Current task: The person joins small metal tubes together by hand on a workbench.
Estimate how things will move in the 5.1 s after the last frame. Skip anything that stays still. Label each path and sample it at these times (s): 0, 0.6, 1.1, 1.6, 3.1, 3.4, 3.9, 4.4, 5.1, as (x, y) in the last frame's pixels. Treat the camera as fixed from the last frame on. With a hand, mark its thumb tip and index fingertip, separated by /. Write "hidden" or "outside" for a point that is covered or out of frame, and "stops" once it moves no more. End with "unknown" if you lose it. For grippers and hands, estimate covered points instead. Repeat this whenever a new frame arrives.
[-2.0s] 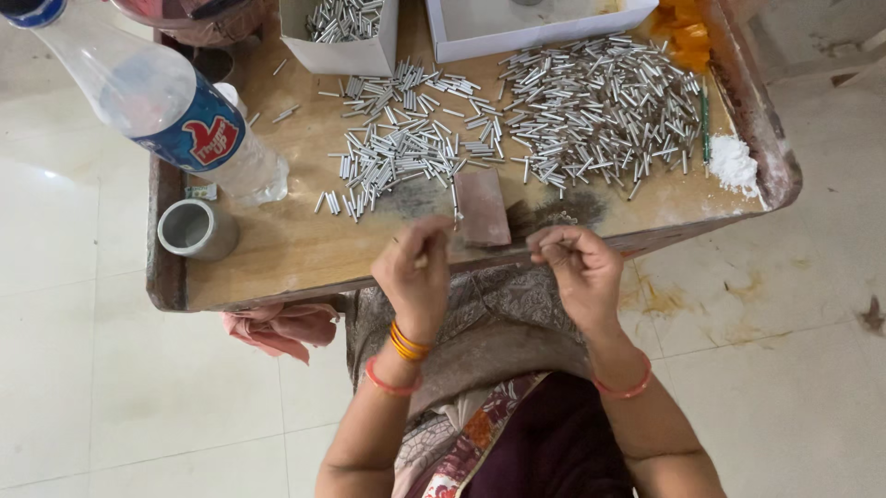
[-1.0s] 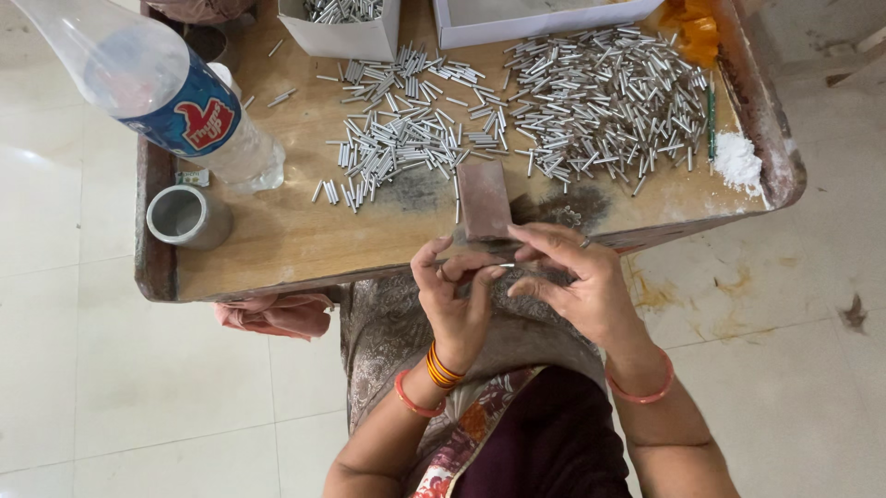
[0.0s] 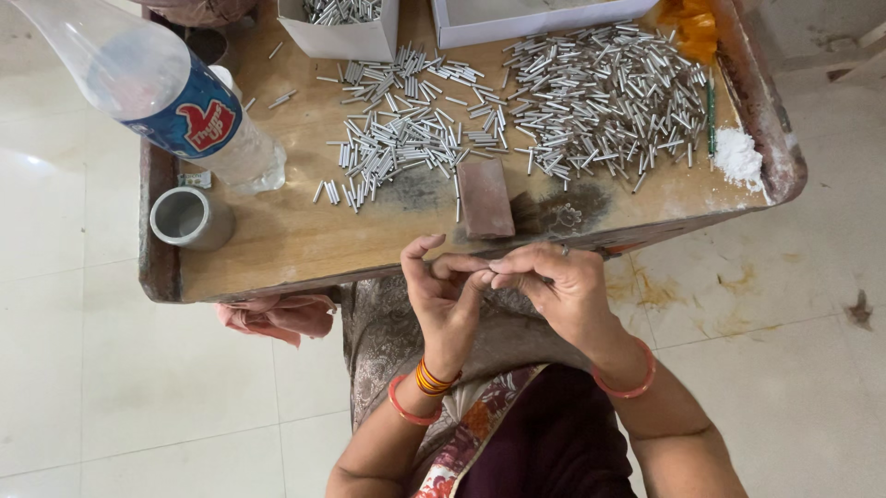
left hand: (488, 271)/(442, 239) (458, 257)/(440, 242) (490, 228)/(486, 207) (525, 216)/(524, 156) (530, 254)/(512, 209) (536, 278)/(517, 231) (514, 271)/(496, 240) (428, 172)/(420, 167) (523, 265)/(495, 227)
right hand: (499, 277)/(495, 261) (548, 202)/(572, 152) (511, 254)/(524, 195) (583, 199)/(550, 165) (566, 247)/(572, 223) (564, 267)/(570, 255) (530, 282)/(532, 268) (581, 213)/(581, 209) (551, 257)/(547, 253)

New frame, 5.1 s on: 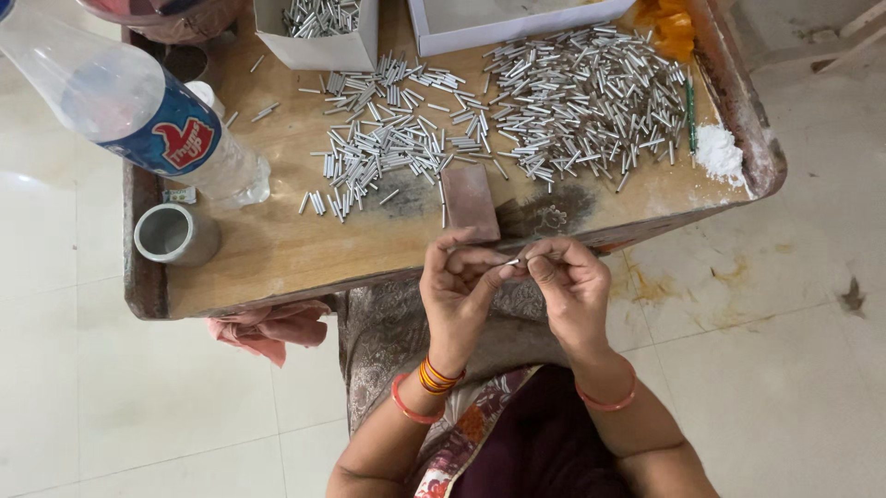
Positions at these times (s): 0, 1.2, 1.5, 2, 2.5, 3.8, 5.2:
small silver metal tube: (511, 263) (490, 270) (487, 274) (484, 279) hidden hidden hidden
left hand: (506, 270)/(477, 232) (480, 273)/(432, 240) (477, 275)/(429, 244) (478, 280)/(436, 263) (468, 274)/(428, 254) (481, 246)/(471, 204) (514, 228)/(510, 214)
right hand: (533, 261)/(529, 257) (498, 279)/(496, 266) (502, 299)/(496, 249) (502, 287)/(499, 279) (488, 305)/(520, 247) (496, 259)/(513, 197) (523, 229)/(527, 214)

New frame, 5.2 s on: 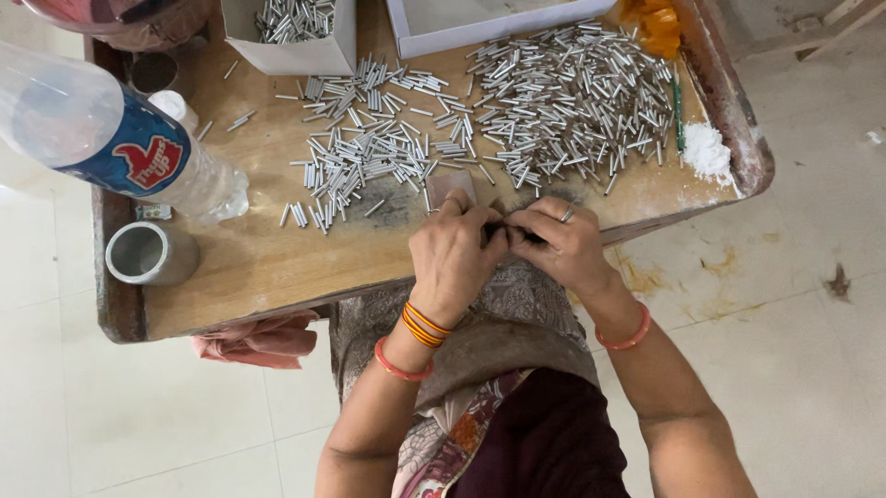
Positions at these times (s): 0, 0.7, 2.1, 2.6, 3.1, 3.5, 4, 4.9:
small silver metal tube: (375, 208) (375, 208) hidden (495, 276) (485, 275) (479, 281) (473, 286) hidden
left hand: (500, 232)/(495, 218) (495, 273)/(478, 248) (408, 224)/(409, 221) (489, 283)/(446, 248) (469, 276)/(431, 262) (465, 284)/(415, 259) (468, 289)/(419, 262) (438, 273)/(407, 265)
right hand: (509, 233)/(512, 219) (538, 249)/(543, 232) (531, 242)/(530, 237) (510, 272)/(509, 268) (496, 298)/(492, 260) (488, 289)/(483, 273) (484, 292)/(482, 278) (503, 250)/(499, 207)

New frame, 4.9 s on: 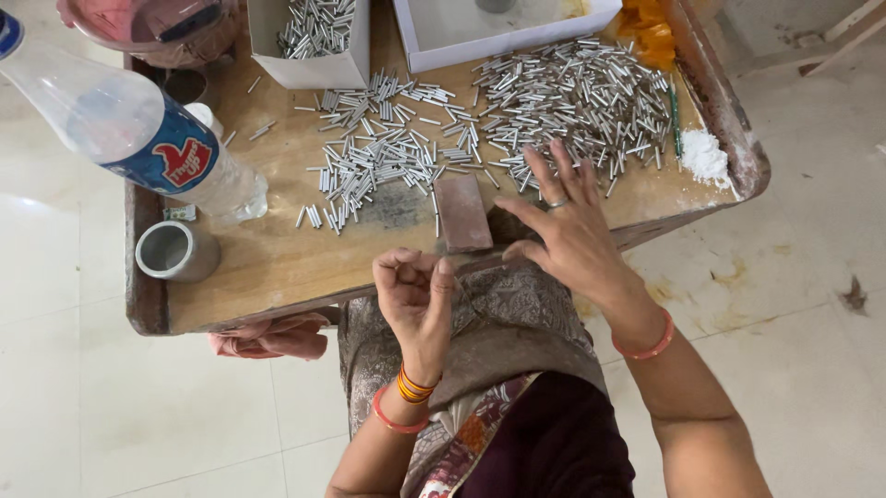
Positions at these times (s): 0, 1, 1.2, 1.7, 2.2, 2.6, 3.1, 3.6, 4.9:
left hand: (444, 264)/(415, 256) (487, 224)/(487, 184) (504, 226)/(499, 202) (507, 225)/(499, 218) (501, 260)/(484, 214) (528, 281)/(498, 230) (490, 273)/(474, 244) (401, 184)/(395, 182) (475, 272)/(433, 255)
right hand: (507, 245)/(503, 203) (521, 223)/(522, 210) (514, 219)/(508, 208) (515, 231)/(518, 216) (538, 250)/(542, 224) (533, 283)/(537, 269) (510, 281)/(509, 272) (542, 220)/(542, 216) (503, 286)/(500, 259)

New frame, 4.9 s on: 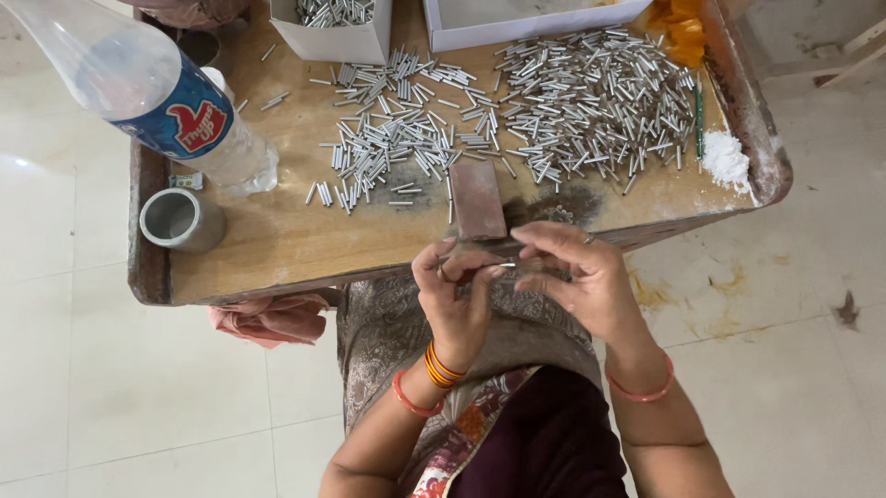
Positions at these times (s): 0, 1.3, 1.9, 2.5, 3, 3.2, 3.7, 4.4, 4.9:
left hand: (492, 263)/(451, 244) (495, 272)/(499, 260) (490, 275)/(455, 260) (483, 267)/(455, 252) (427, 212)/(411, 169) (421, 207)/(406, 171) (521, 234)/(537, 151) (518, 221)/(514, 189) (522, 221)/(514, 214)
right hand: (521, 279)/(520, 251) (524, 275)/(521, 246) (507, 284)/(507, 273) (491, 299)/(490, 255) (533, 221)/(542, 171) (524, 238)/(519, 201) (574, 217)/(565, 171) (539, 215)/(531, 201) (533, 226)/(533, 212)

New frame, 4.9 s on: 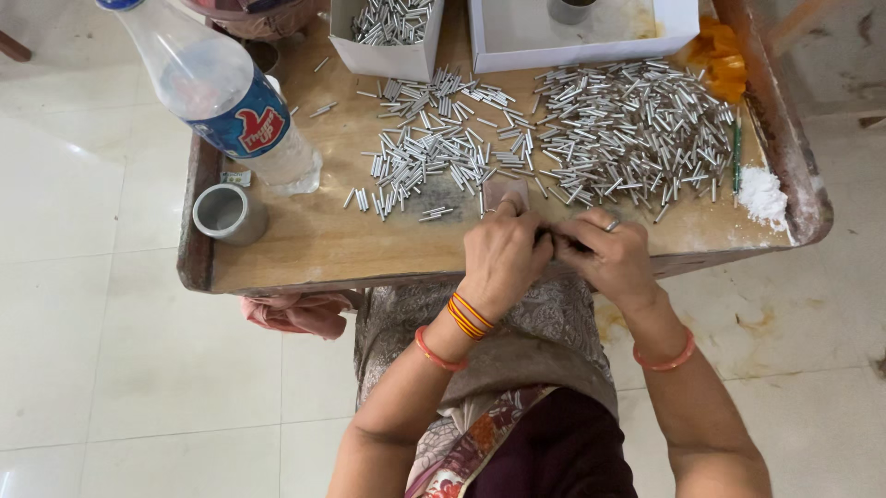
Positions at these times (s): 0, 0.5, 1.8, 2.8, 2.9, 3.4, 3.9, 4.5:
small silver metal tube: hidden hidden hidden (451, 202) (452, 204) (539, 276) (536, 282) (520, 281)
left hand: (545, 238)/(538, 230) (550, 256)/(541, 215) (482, 267)/(482, 251) (451, 205)/(438, 197) (453, 205)/(439, 199) (530, 278)/(530, 264) (529, 286)/(481, 244) (507, 282)/(464, 254)
right hand: (556, 243)/(557, 229) (590, 257)/(591, 240) (560, 264)/(558, 261) (587, 234)/(588, 232) (587, 235)/(588, 233) (562, 276)/(559, 271) (550, 281)/(550, 277) (529, 290)/(528, 274)

